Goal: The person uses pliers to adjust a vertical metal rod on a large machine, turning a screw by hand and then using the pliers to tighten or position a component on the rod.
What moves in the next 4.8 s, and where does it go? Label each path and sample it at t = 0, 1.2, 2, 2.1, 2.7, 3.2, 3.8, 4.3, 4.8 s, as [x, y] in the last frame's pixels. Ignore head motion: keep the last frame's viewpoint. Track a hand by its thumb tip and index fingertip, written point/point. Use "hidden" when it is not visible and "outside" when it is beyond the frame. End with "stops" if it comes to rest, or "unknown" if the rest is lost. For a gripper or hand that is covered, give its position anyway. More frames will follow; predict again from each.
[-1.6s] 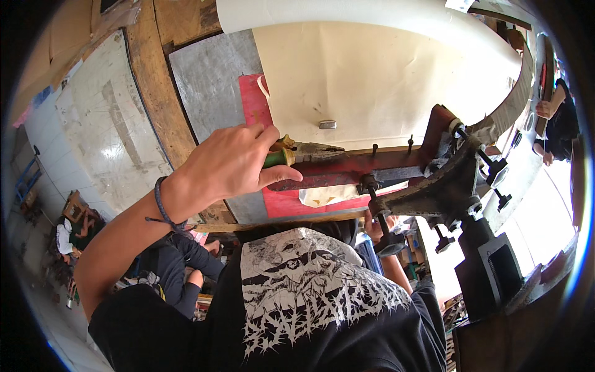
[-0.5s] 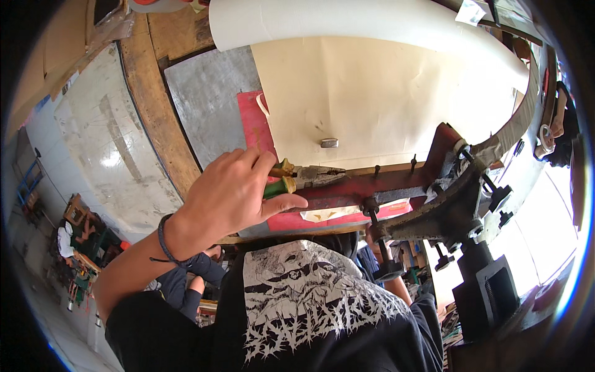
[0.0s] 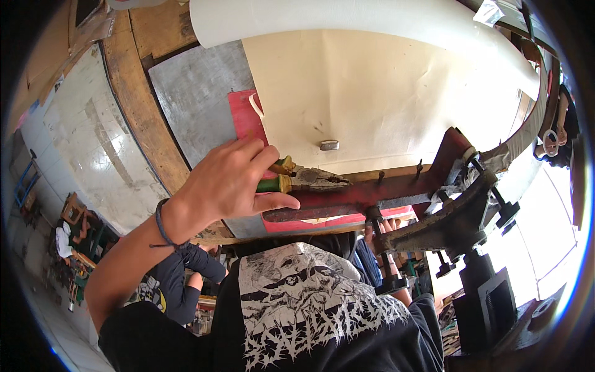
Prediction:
left hand: [295, 209]/[267, 160] [295, 207]/[270, 157] [293, 214]/[264, 170] [293, 213]/[266, 168] [294, 207]/[268, 158] [299, 216]/[266, 172] [289, 202]/[270, 151] [295, 211]/[267, 167] [297, 198]/[273, 154]

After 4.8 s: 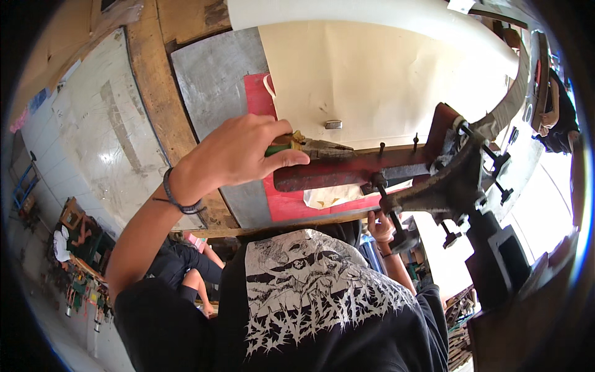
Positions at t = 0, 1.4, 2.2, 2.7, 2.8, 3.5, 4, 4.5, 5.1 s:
green and yellow handled pliers: [297, 145] [227, 179] stops
small black screw: [353, 152] [351, 104] [351, 98] [354, 106] [354, 103] [356, 108] [358, 161] stops
left hand: [308, 169]/[284, 133] [295, 158]/[275, 140] [307, 127]/[307, 122] [312, 128]/[313, 119] [313, 128]/[313, 119] [312, 139]/[313, 130] [310, 141]/[311, 135] [313, 130]/[314, 123] [347, 105]/[354, 100]
right hand: [371, 210]/[376, 217] [344, 115]/[347, 104] [342, 109]/[362, 101] [343, 117]/[370, 118] [346, 114]/[370, 115] [340, 116]/[357, 105] [359, 187]/[365, 170] [378, 198]/[372, 192] [413, 166]/[411, 159]

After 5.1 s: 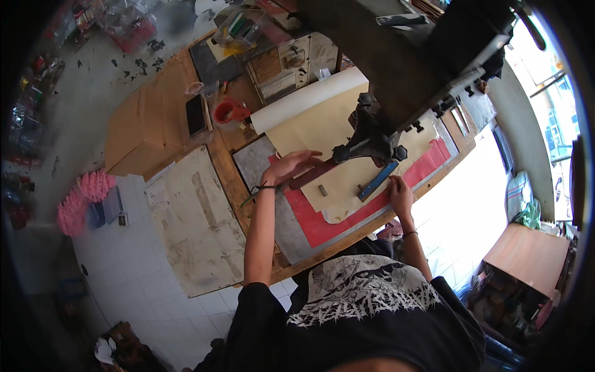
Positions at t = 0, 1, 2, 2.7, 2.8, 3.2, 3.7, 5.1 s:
green and yellow handled pliers: [258, 192] [258, 192] [265, 191] [279, 184] [283, 184] [280, 173] [279, 164] [282, 170]
left hand: [311, 152]/[320, 154] [309, 163]/[309, 155] [276, 190]/[275, 188] [299, 180]/[304, 190] [301, 179]/[305, 190] [303, 173]/[307, 187] [317, 172]/[311, 186] [321, 166]/[328, 178]
right hand: [395, 180]/[393, 179] [399, 186]/[399, 183] [275, 211]/[280, 208] [283, 203]/[281, 213] [283, 203]/[280, 208] [278, 197]/[277, 195] [283, 185]/[281, 187] [288, 181]/[289, 191]

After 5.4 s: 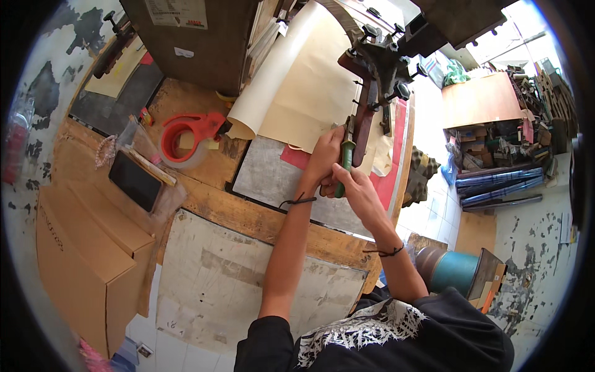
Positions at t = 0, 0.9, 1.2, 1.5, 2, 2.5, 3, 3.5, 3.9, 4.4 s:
green and yellow handled pliers: [347, 149] [348, 150] [349, 149] [352, 146] [353, 147] [357, 144] stops
left hand: [341, 125]/[349, 138] [345, 125]/[352, 139] [345, 124]/[351, 139] [347, 122]/[356, 135] [348, 121]/[352, 134] [347, 128]/[347, 149] [345, 133]/[358, 141] [346, 136]/[359, 129] [348, 133]/[361, 128] [360, 151]/[366, 144]
right hand: [337, 163]/[329, 180] [340, 159]/[333, 178] [345, 158]/[337, 176] [347, 154]/[337, 175] [340, 155]/[322, 166] [370, 146]/[336, 163] [362, 155]/[344, 161] [361, 165]/[345, 166] [365, 163]/[349, 162] [365, 161]/[365, 178]

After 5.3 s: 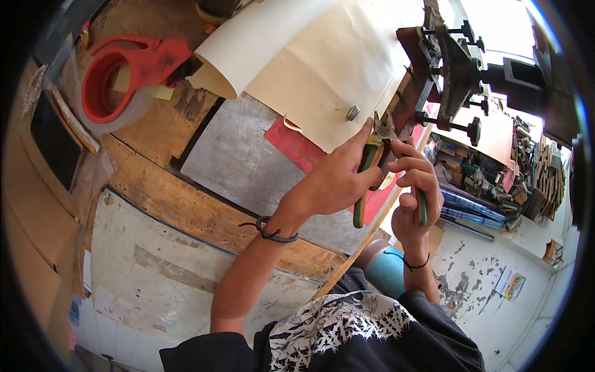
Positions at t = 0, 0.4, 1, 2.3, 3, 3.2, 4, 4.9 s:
green and yellow handled pliers: [384, 149] [384, 149] [382, 147] [381, 150] [380, 148] [381, 148] [381, 137] [383, 142]
left hand: [377, 169]/[377, 137] [377, 167]/[374, 121] [372, 176]/[374, 121] [371, 180]/[377, 118] [368, 182]/[377, 120] [368, 182]/[377, 119] [331, 125]/[380, 116] [345, 128]/[383, 127]
right hand: [391, 208]/[398, 179] [380, 200]/[392, 182] [378, 188]/[390, 163] [367, 247]/[386, 204] [367, 259]/[383, 216] [371, 256]/[384, 218] [386, 277]/[348, 208] [362, 231]/[341, 210]

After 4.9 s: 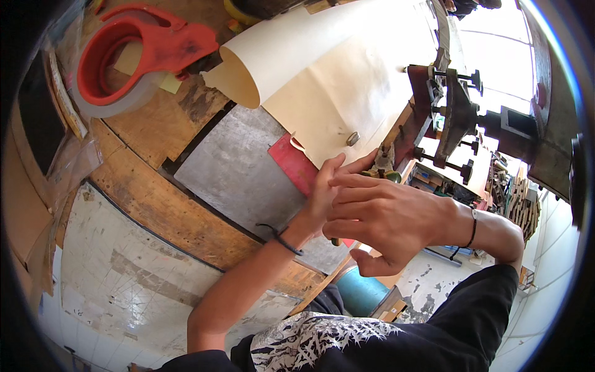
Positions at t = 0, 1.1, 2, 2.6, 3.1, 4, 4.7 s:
green and yellow handled pliers: [382, 171] [375, 171] [373, 171] [380, 178] [379, 174] [363, 174] [380, 181]
left hand: [344, 152]/[379, 156] [349, 127]/[345, 175] [371, 205]/[345, 188] [383, 174]/[357, 200] [356, 178]/[339, 196] [346, 169]/[335, 171] [354, 191]/[339, 200]
right hand: [356, 255]/[337, 233] [347, 236]/[327, 218] [322, 229]/[321, 214] [321, 248]/[318, 216] [357, 243]/[333, 227] [323, 217]/[317, 208] [378, 248]/[368, 241]

